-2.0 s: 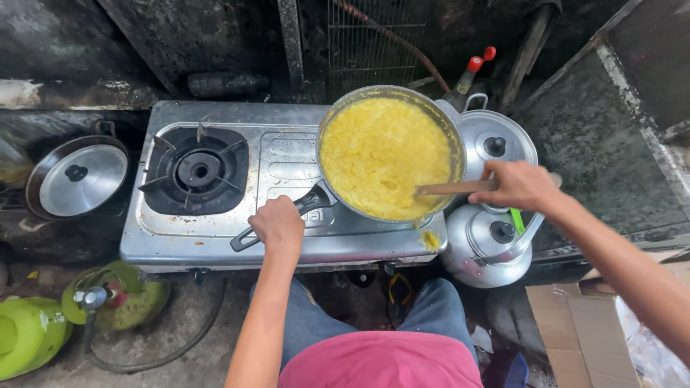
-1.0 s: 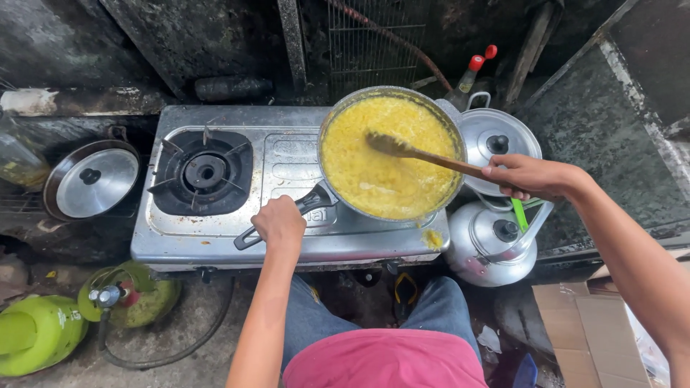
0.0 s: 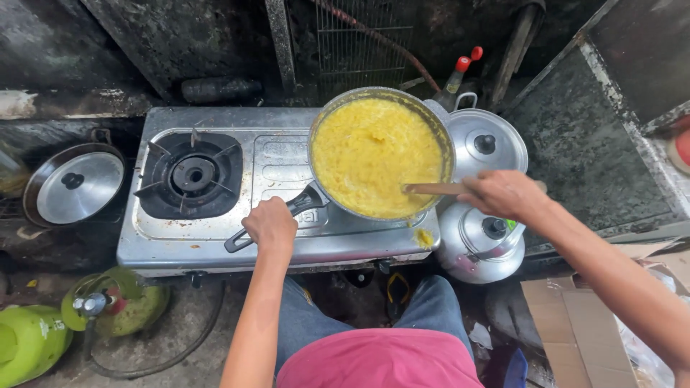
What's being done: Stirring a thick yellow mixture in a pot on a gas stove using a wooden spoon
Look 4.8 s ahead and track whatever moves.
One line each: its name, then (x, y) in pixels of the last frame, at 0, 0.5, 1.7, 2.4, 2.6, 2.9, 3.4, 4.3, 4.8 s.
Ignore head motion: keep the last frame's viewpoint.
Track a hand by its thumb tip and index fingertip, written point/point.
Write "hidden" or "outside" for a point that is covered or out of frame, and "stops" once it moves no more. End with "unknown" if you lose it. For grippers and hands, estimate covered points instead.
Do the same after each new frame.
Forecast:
wooden spoon: (458, 189) (445, 191) (474, 172) (493, 177) (454, 194) (434, 193) (433, 170) (499, 164) (449, 143)
right hand: (464, 199)/(474, 194) (461, 196)/(464, 204) (517, 180)/(518, 195) (490, 189)/(497, 170) (459, 201)/(468, 198) (439, 195)/(452, 200) (455, 169)/(461, 197) (501, 173)/(523, 174) (454, 151)/(459, 140)

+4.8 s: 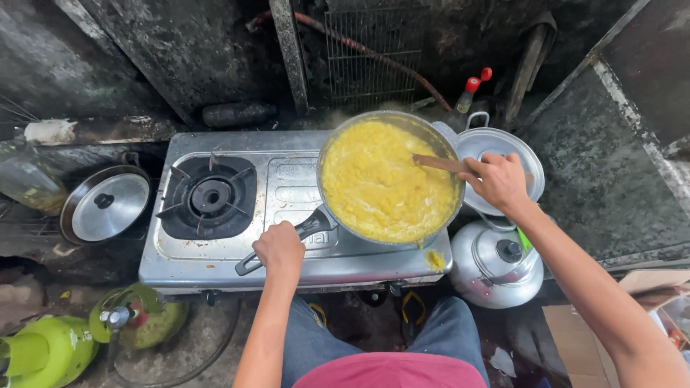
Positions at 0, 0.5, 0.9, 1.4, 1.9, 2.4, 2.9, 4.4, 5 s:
wooden spoon: (458, 167) (452, 183) (511, 186) (499, 187) (464, 183) (453, 196) (479, 212) (444, 171) (499, 177)
right hand: (463, 175)/(468, 164) (474, 189)/(475, 183) (531, 196)/(551, 179) (501, 194)/(522, 196) (464, 190)/(471, 180) (466, 205)/(472, 194) (512, 224)/(521, 214) (464, 168)/(464, 165) (506, 185)/(529, 180)

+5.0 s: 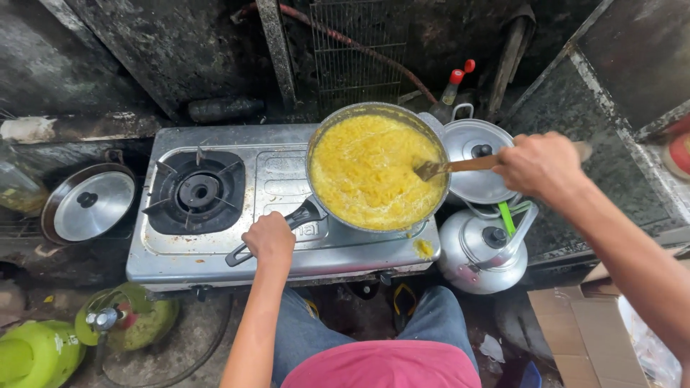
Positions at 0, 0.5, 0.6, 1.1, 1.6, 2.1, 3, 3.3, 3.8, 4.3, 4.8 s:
wooden spoon: (485, 163) (433, 172) (432, 173) (441, 193) (506, 177) (442, 211) (445, 195) (513, 181) (457, 175) (436, 185) (481, 180)
right hand: (491, 170)/(513, 165) (440, 177)/(446, 171) (443, 178)/(449, 169) (472, 198)/(468, 191) (519, 188)/(535, 170) (445, 217)/(452, 214) (469, 202)/(472, 229) (526, 191)/(546, 186) (462, 183)/(469, 178) (444, 198)/(449, 187) (513, 189)/(508, 180)

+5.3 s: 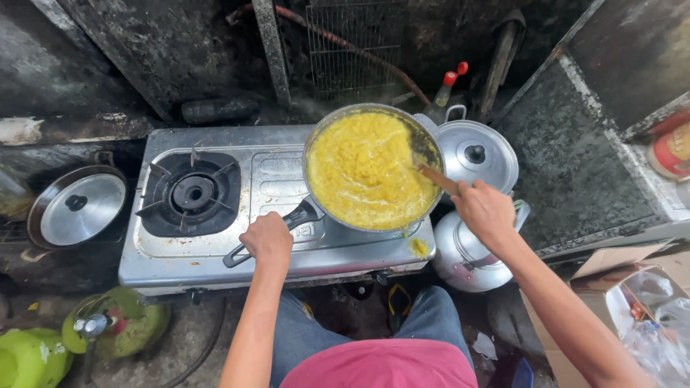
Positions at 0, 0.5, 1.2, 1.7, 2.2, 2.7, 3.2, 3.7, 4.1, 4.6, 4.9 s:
wooden spoon: (446, 184) (432, 195) (453, 223) (391, 211) (405, 211) (426, 197) (426, 229) (364, 202) (398, 208) (463, 205) (486, 193)
right hand: (456, 199)/(463, 193) (439, 208)/(442, 196) (483, 243)/(492, 229) (396, 222)/(408, 224) (416, 215)/(411, 216) (455, 209)/(451, 222) (460, 248)/(446, 238) (374, 218)/(371, 212) (410, 214)/(401, 214) (496, 235)/(493, 227) (513, 211)/(518, 189)

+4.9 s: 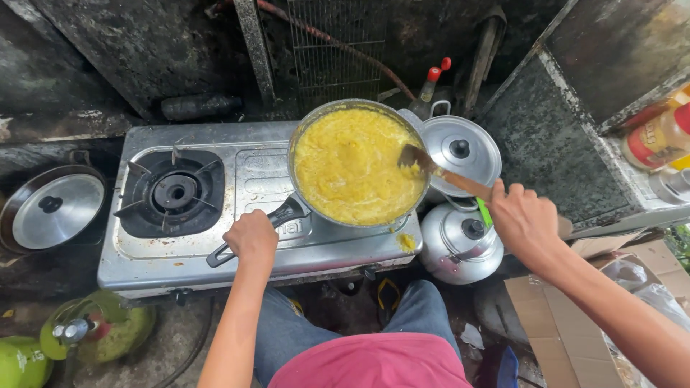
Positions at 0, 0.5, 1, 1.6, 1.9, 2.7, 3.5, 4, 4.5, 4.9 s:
wooden spoon: (470, 186) (426, 159) (464, 147) (431, 159) (433, 166) (444, 181) (434, 187) (466, 170) (430, 164) (420, 183)
right hand: (496, 204)/(501, 182) (430, 164)/(449, 164) (471, 154)/(510, 159) (434, 166)/(450, 163) (446, 171)/(464, 169) (446, 185)/(459, 192) (446, 199)/(460, 194) (482, 178)/(497, 177) (435, 169)/(447, 169) (436, 193)/(448, 188)

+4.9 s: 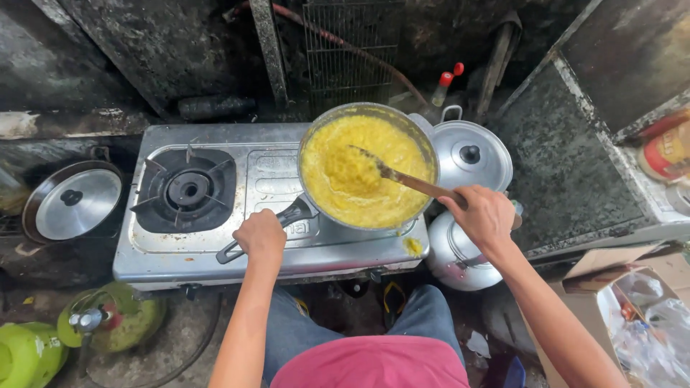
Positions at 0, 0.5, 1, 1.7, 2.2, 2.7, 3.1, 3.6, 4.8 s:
wooden spoon: (429, 189) (469, 214) (387, 214) (423, 212) (359, 198) (415, 196) (448, 167) (386, 89) (484, 153)
right hand: (444, 199)/(457, 195) (489, 233)/(501, 215) (397, 227)/(406, 226) (461, 235)/(453, 232) (379, 229)/(378, 213) (431, 214)/(434, 221) (468, 178)/(477, 160) (406, 75)/(404, 82) (523, 160)/(514, 148)

